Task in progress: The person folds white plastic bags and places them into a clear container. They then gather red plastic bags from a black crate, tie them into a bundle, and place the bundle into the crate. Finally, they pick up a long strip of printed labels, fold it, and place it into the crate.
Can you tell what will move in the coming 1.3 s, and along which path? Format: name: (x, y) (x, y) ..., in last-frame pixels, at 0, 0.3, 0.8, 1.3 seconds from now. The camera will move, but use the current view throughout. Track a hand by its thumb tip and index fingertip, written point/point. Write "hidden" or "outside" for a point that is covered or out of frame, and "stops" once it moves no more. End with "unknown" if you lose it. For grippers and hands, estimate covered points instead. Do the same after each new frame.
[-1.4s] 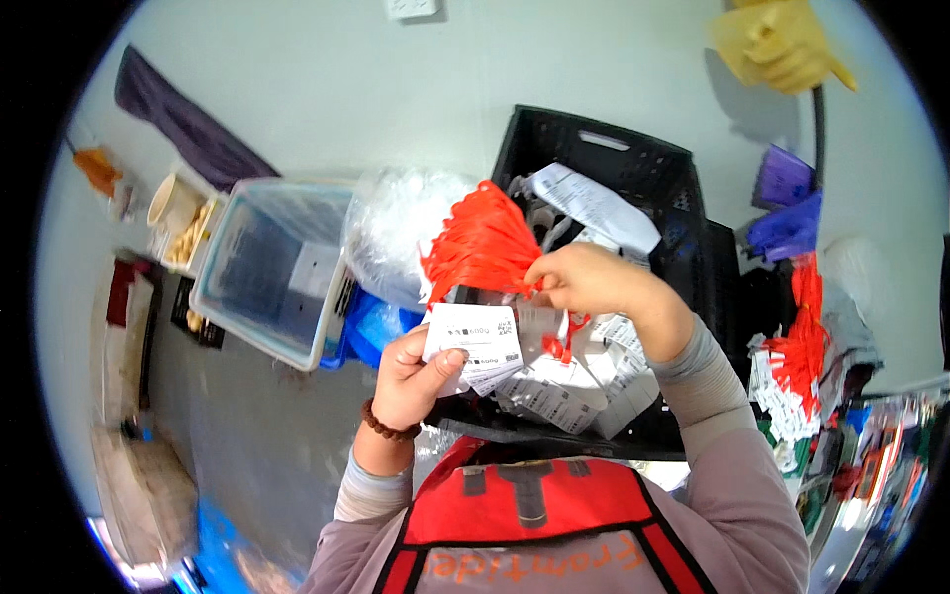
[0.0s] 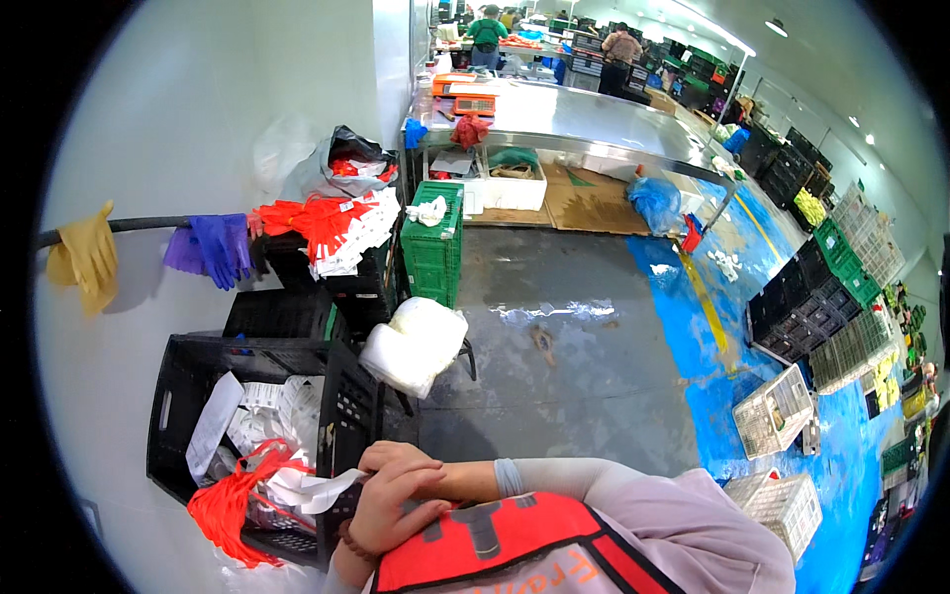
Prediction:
strip of white printed labels: (322, 490) (308, 490) (299, 418) (301, 415)
left hand: (449, 508)/(440, 475) (469, 509)/(462, 482) (444, 500)/(433, 486) (430, 519)/(415, 486)
right hand: (371, 484)/(367, 471) (348, 473)/(349, 465) (315, 410)/(321, 410) (312, 403)/(317, 406)

